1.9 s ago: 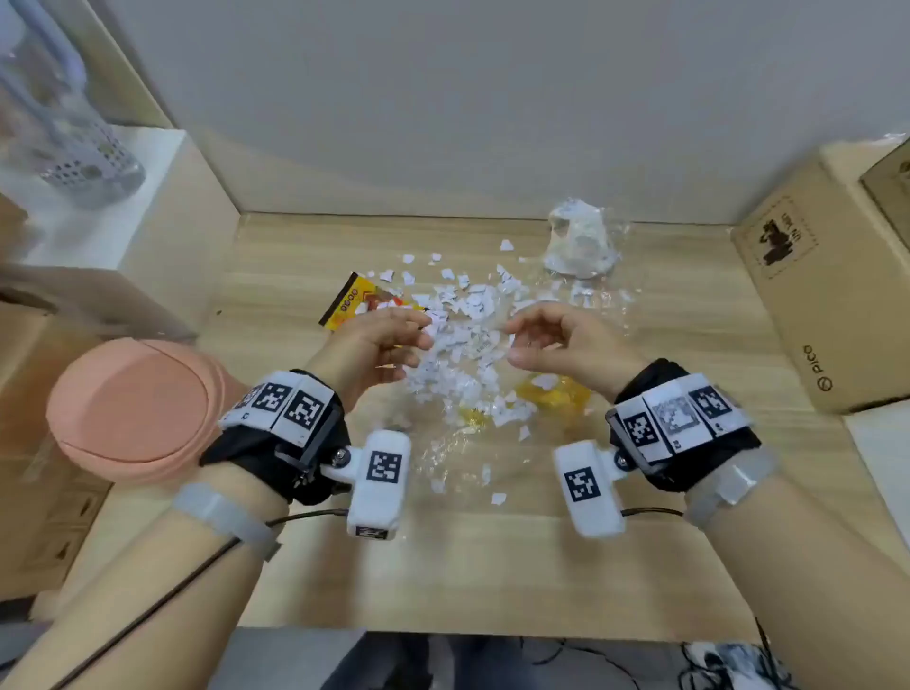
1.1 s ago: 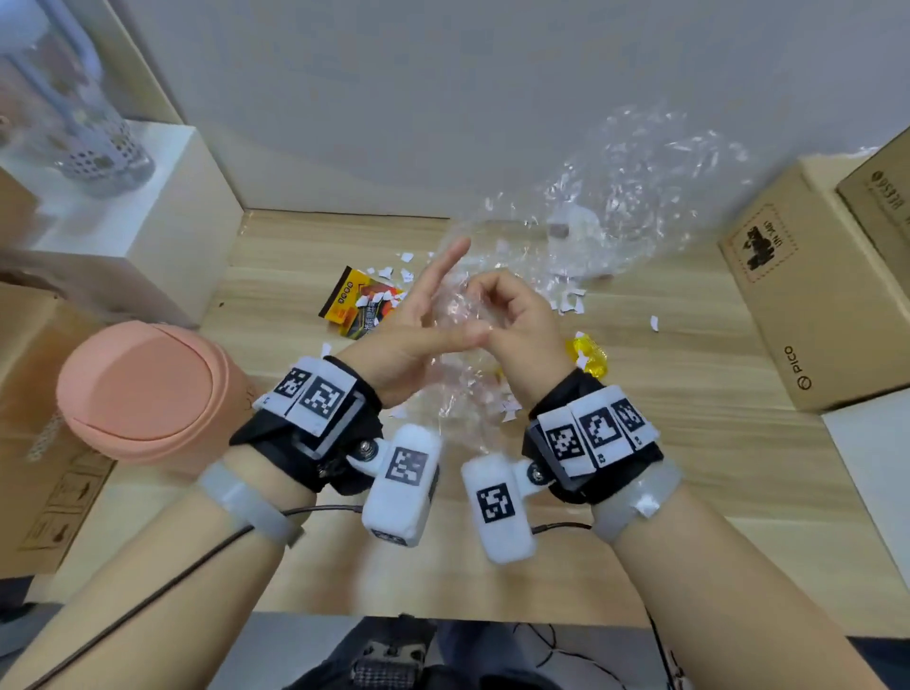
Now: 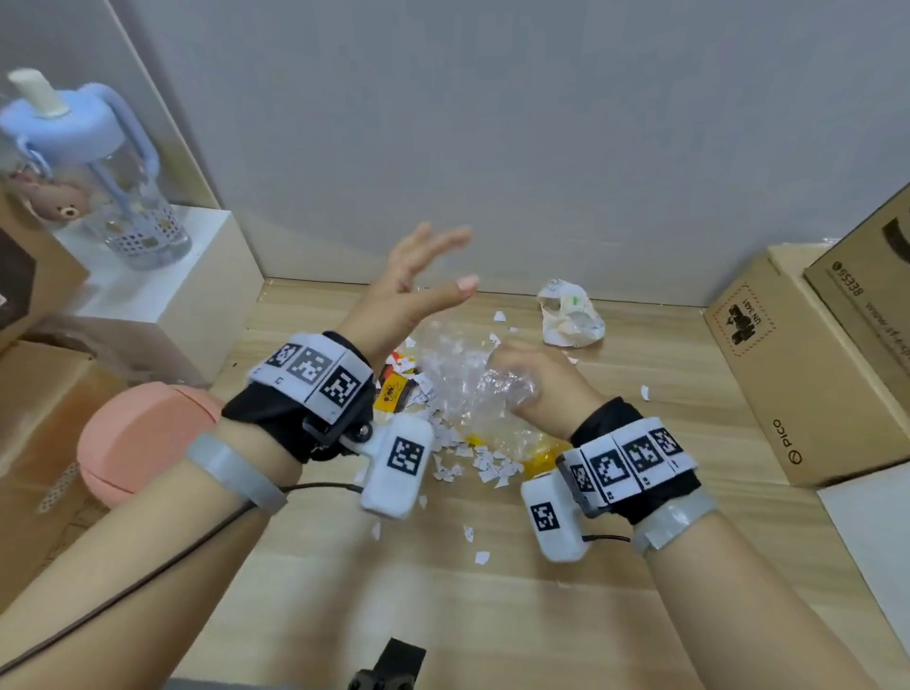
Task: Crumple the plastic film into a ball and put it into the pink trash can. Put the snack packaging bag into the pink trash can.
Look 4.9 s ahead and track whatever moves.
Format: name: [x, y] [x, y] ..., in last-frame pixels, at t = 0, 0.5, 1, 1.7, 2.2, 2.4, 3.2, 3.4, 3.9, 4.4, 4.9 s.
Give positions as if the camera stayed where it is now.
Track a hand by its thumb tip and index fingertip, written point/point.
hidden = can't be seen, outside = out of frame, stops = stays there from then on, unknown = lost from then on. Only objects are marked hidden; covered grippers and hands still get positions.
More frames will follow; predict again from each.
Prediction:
clear plastic film: [469, 381] [476, 338] [449, 337] [417, 370] [304, 381] [269, 368] [238, 406] [240, 405] [261, 416] [280, 392] [269, 386]
pink swing-lid trash can: [145, 441] [145, 441] [145, 441] [145, 441] [215, 439] [236, 427] [207, 423] [208, 422] [231, 415] [240, 410] [233, 396]
left hand: [479, 284]/[467, 230] [499, 330]/[506, 306] [454, 348]/[474, 338] [281, 360]/[301, 312] [198, 401]/[198, 362] [233, 392]/[212, 351] [216, 375]/[225, 347] [222, 374]/[223, 349] [237, 378]/[232, 351] [233, 373]/[229, 346] [222, 356]/[209, 330]
right hand: [511, 391]/[485, 380] [461, 362]/[466, 316] [443, 370]/[450, 277] [411, 382]/[414, 356] [304, 384]/[316, 355] [288, 388]/[305, 339] [276, 444]/[284, 401] [250, 444]/[281, 417] [233, 484]/[293, 442] [271, 482]/[313, 442] [300, 373]/[299, 359]

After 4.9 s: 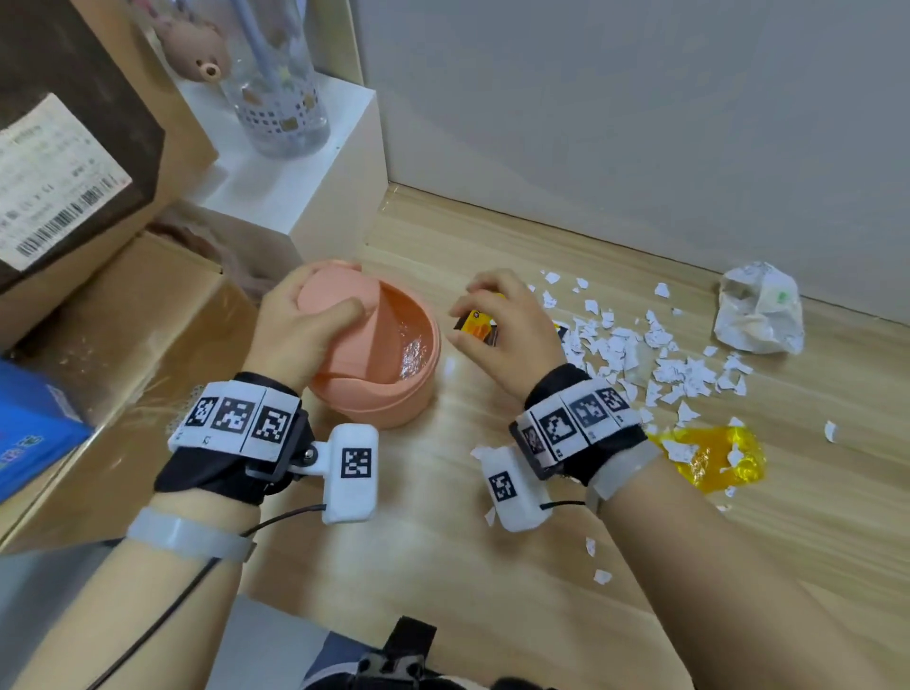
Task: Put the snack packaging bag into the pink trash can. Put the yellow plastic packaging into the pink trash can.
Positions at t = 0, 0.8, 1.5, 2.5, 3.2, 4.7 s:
pink swing-lid trash can: [373, 349] [377, 340] [417, 375] [411, 372] [413, 375] [478, 372]
yellow and black snack bag: [479, 326] [526, 335] [583, 313] [445, 355] [449, 371] [507, 362]
yellow plastic packaging: [711, 455] [711, 455] [711, 455] [711, 455] [711, 455] [657, 474]
left hand: [370, 302]/[356, 262] [383, 299]/[368, 265] [413, 323]/[407, 285] [419, 327]/[410, 287] [422, 329]/[412, 288] [468, 310]/[463, 278]
right hand: [448, 334]/[448, 315] [571, 336]/[575, 341] [643, 328]/[661, 313] [467, 367]/[476, 389] [456, 352]/[442, 345] [675, 480]/[677, 433]

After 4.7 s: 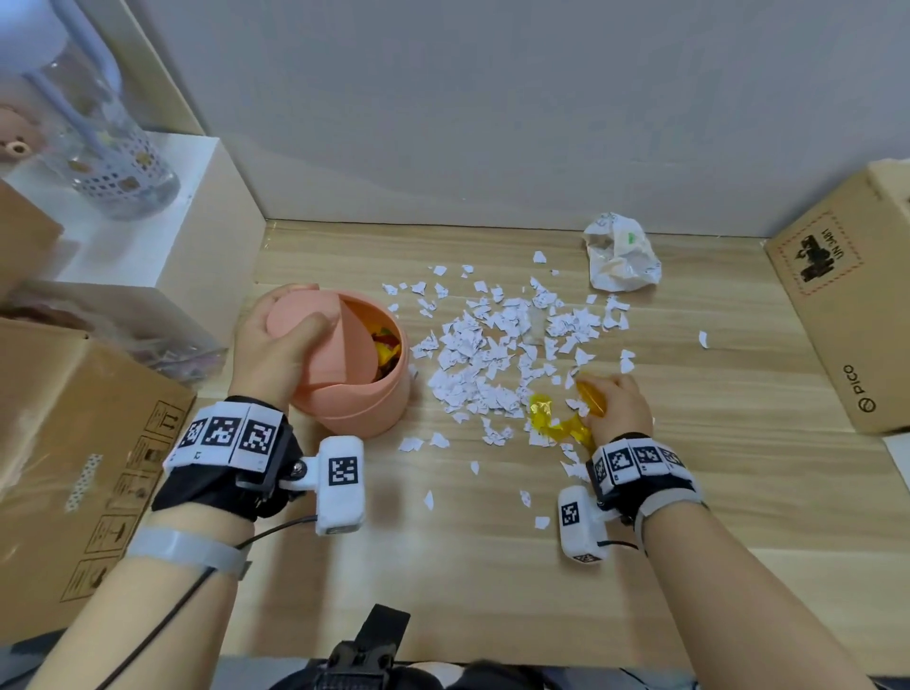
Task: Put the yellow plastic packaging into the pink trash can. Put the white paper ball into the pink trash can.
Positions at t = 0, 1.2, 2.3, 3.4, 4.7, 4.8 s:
pink swing-lid trash can: [350, 361] [345, 362] [345, 359] [376, 325] [364, 354] [358, 361]
yellow plastic packaging: [564, 415] [376, 349] [378, 326] [402, 353] stops
crumpled white paper ball: [621, 253] [621, 253] [621, 253] [592, 265] [408, 306] [401, 323]
left hand: [332, 310]/[323, 284] [343, 312]/[315, 283] [336, 319]/[320, 284] [352, 283]/[335, 261] [346, 301]/[330, 272] [345, 310]/[330, 279]
right hand: [585, 418]/[578, 376] [387, 365]/[373, 372] [357, 366]/[358, 365] [587, 301]/[582, 285] [431, 329]/[410, 294] [417, 338]/[412, 308]

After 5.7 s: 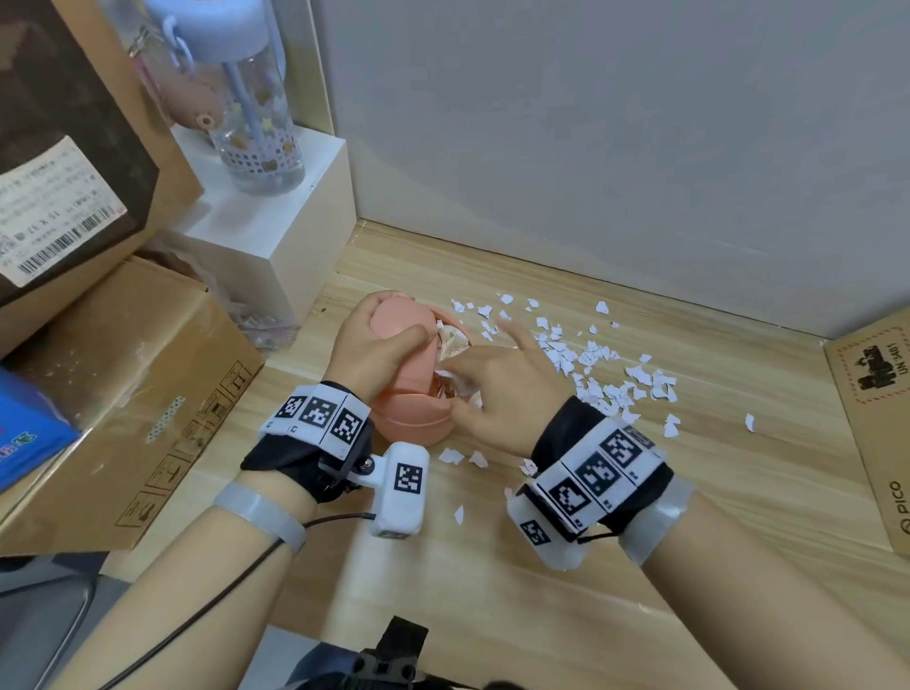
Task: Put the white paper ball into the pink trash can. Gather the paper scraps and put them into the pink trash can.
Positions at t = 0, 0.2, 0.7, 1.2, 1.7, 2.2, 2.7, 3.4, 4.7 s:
pink swing-lid trash can: [415, 370] [413, 370] [349, 368] [330, 355] [368, 361] [290, 381] [382, 312] [367, 282] [367, 282]
crumpled white paper ball: [454, 350] [448, 354] [375, 347] [375, 347] [375, 347] [375, 347] [375, 347] [375, 347] hidden
white paper scraps: [594, 373] [594, 373] [594, 373] [594, 373] [594, 373] [594, 373] [594, 373] [569, 374] [557, 426]
left hand: [433, 325]/[411, 296] [428, 327]/[411, 295] [338, 321]/[324, 293] [311, 306]/[303, 274] [384, 342]/[346, 287] [278, 358]/[259, 304] [379, 281]/[362, 233] [496, 296]/[505, 275] [577, 347]/[573, 356]
right hand: [455, 395]/[445, 381] [451, 434]/[436, 397] [423, 376]/[414, 340] [454, 445]/[459, 394] [463, 462]/[457, 417] [399, 451]/[387, 406] [427, 424]/[426, 368] [593, 363]/[626, 330] [586, 378]/[572, 355]

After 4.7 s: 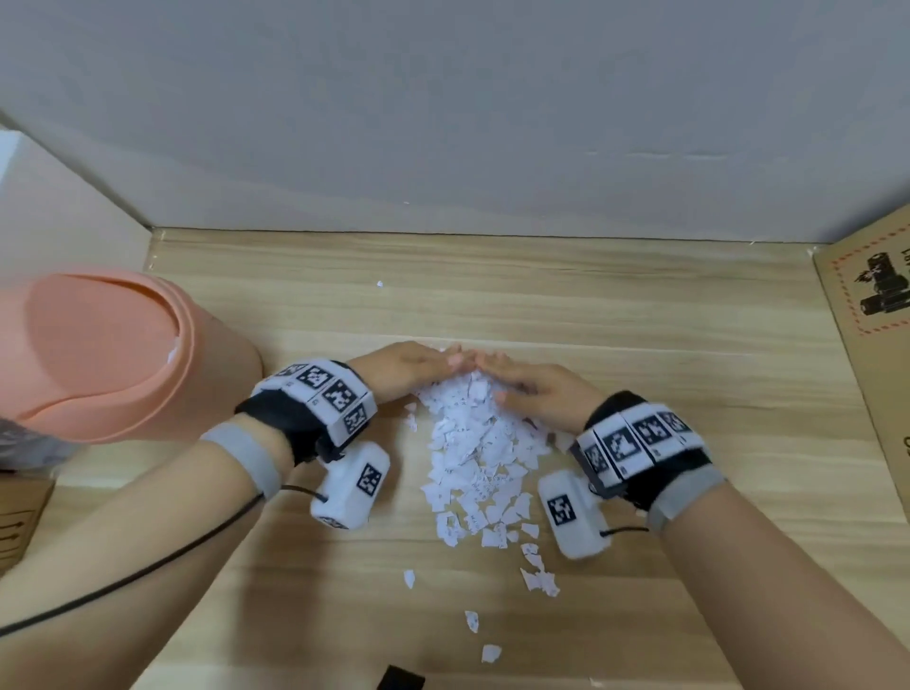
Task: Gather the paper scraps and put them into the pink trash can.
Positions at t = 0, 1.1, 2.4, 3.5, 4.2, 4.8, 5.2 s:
pink swing-lid trash can: [121, 359] [121, 359] [121, 359] [147, 363] [229, 512] [247, 517] [253, 521]
white paper scraps: [478, 448] [479, 490] [479, 490] [479, 490] [479, 490] [479, 490] [470, 469]
left hand: [469, 360]/[477, 360] [355, 438]/[341, 392] [409, 622]/[430, 657] [77, 354]/[14, 275] [170, 585]/[186, 421] [210, 566]/[184, 451] [221, 572]/[196, 455]
right hand: [488, 398]/[472, 362] [589, 460]/[611, 406] [559, 645]/outside [160, 405]/[174, 325] [310, 492]/[275, 486] [429, 499]/[453, 421] [483, 540]/[470, 487]

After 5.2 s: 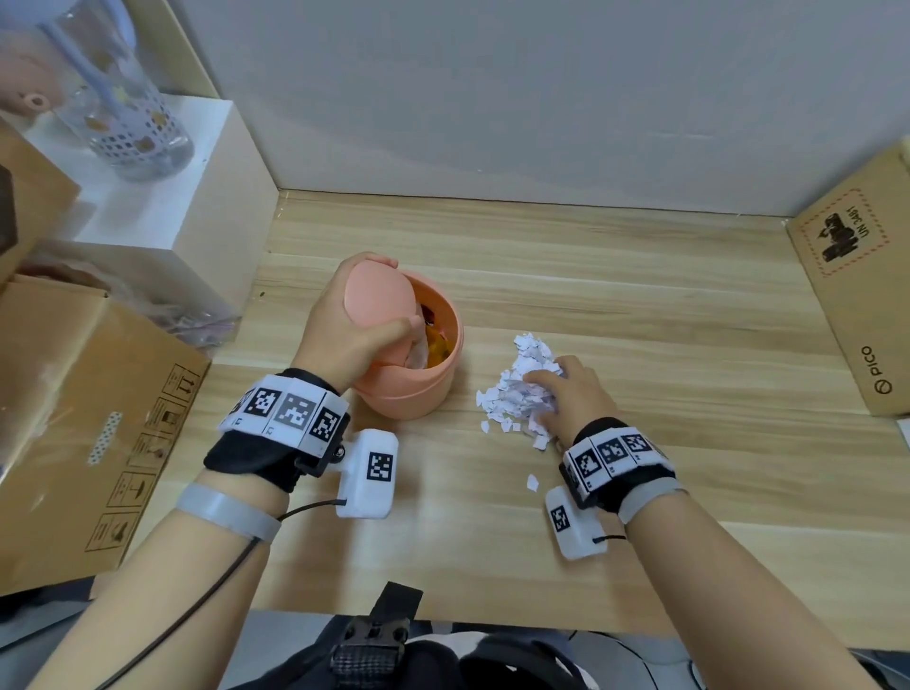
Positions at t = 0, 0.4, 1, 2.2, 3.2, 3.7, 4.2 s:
white paper scraps: [518, 390] [532, 382] hidden [433, 322] [497, 398] [471, 286] [433, 331]
right hand: [540, 413]/[529, 376] [548, 356]/[532, 343] [412, 337]/[410, 339] [418, 399]/[423, 366] [519, 403]/[497, 388] [450, 296]/[437, 290] [434, 347]/[419, 300]

